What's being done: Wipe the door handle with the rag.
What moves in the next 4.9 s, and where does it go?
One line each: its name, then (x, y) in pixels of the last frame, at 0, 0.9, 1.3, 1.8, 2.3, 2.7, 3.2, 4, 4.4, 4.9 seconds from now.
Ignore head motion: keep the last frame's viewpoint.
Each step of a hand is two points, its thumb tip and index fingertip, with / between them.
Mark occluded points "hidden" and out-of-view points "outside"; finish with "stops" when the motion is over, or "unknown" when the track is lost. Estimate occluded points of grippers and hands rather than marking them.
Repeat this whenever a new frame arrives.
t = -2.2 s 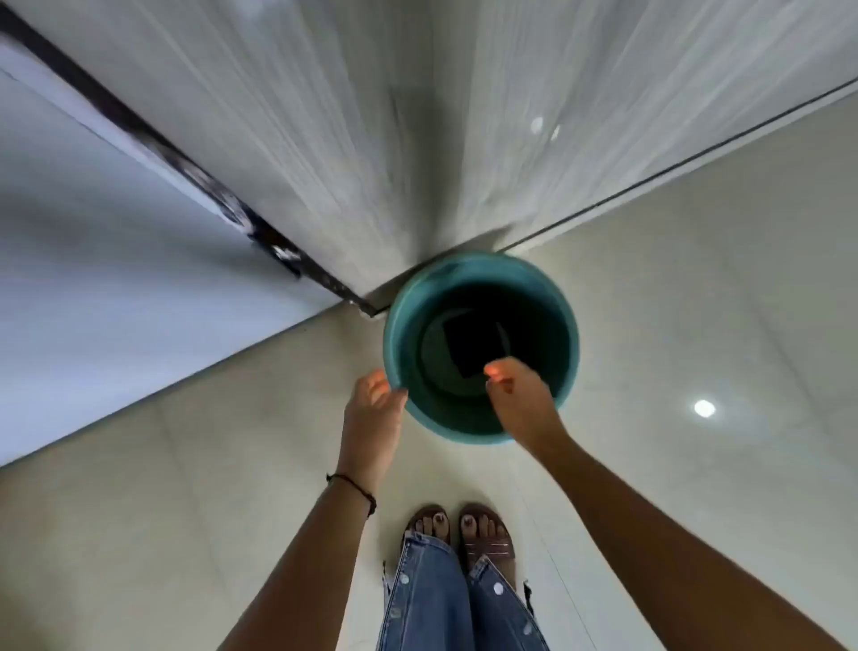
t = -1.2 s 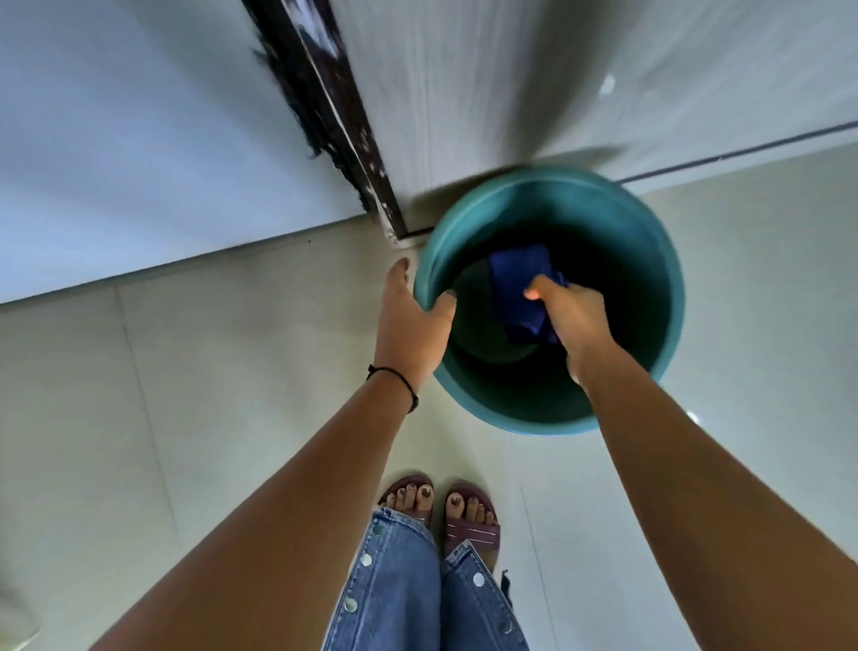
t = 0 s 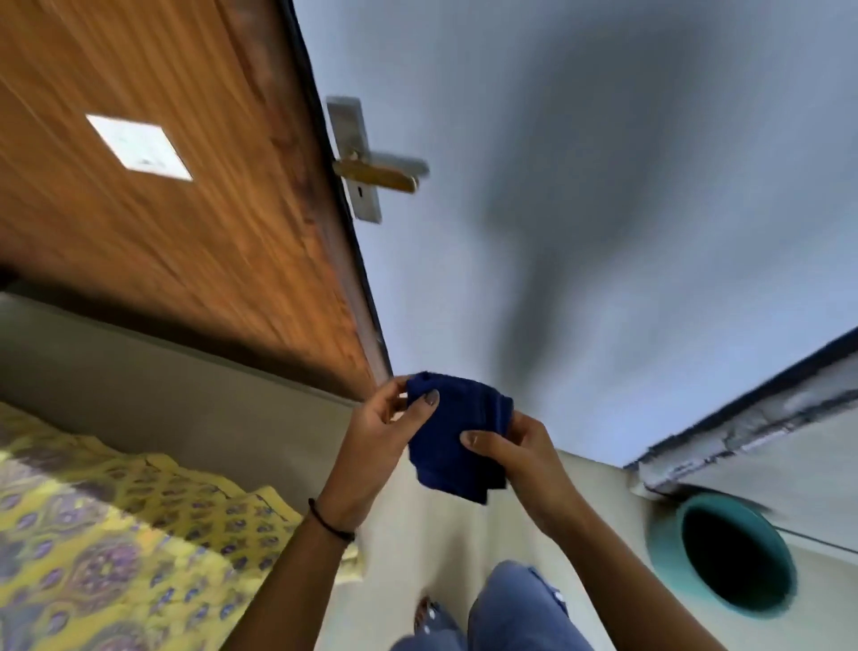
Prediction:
dark blue rag: (457, 432) (356, 171) (371, 178) (380, 182) (385, 186) (414, 194) (413, 210) (350, 207) (350, 204) (397, 229)
left hand: (446, 398)/(440, 383) (292, 133)/(252, 68) (292, 143)/(253, 79) (297, 147)/(255, 82) (297, 147)/(255, 82) (295, 146)/(255, 82) (296, 148)/(256, 82) (296, 150)/(254, 83) (298, 152)/(256, 85) (303, 154)/(256, 85)
right hand: (456, 444)/(457, 416) (316, 176)/(332, 153) (344, 183)/(350, 147) (355, 182)/(362, 150) (361, 185)/(364, 154) (393, 195)/(397, 169) (407, 185)/(423, 183) (341, 196)/(369, 188) (351, 194)/(361, 183) (387, 216)/(413, 213)

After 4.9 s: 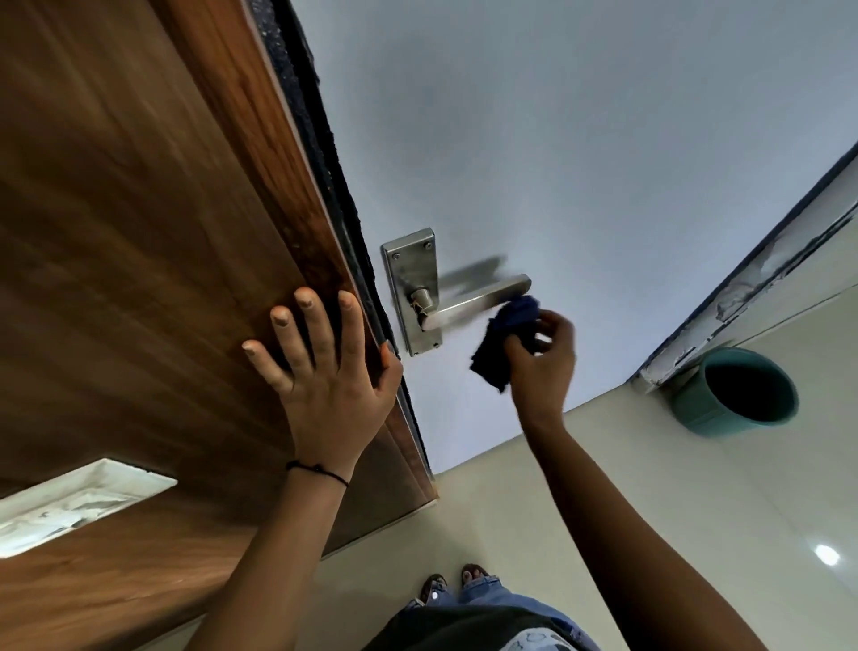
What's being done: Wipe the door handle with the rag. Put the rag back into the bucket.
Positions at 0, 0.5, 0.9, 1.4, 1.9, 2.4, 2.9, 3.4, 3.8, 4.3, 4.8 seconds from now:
dark blue rag: (505, 341) (430, 320) (422, 320) (447, 307) (433, 314) (490, 300) (554, 302) (702, 410) outside outside outside
left hand: (382, 335)/(337, 294) (380, 339)/(339, 292) (382, 340)/(338, 292) (382, 340)/(338, 294) (383, 340)/(337, 294) (384, 341)/(338, 293) (383, 344)/(338, 291) (654, 401)/(641, 333) outside outside outside/(857, 388)
right hand: (508, 337)/(528, 315) (420, 335)/(411, 310) (414, 334)/(403, 315) (459, 319)/(439, 288) (449, 324)/(429, 288) (493, 310)/(480, 274) (555, 299)/(542, 275) (706, 399)/(717, 374) outside outside outside

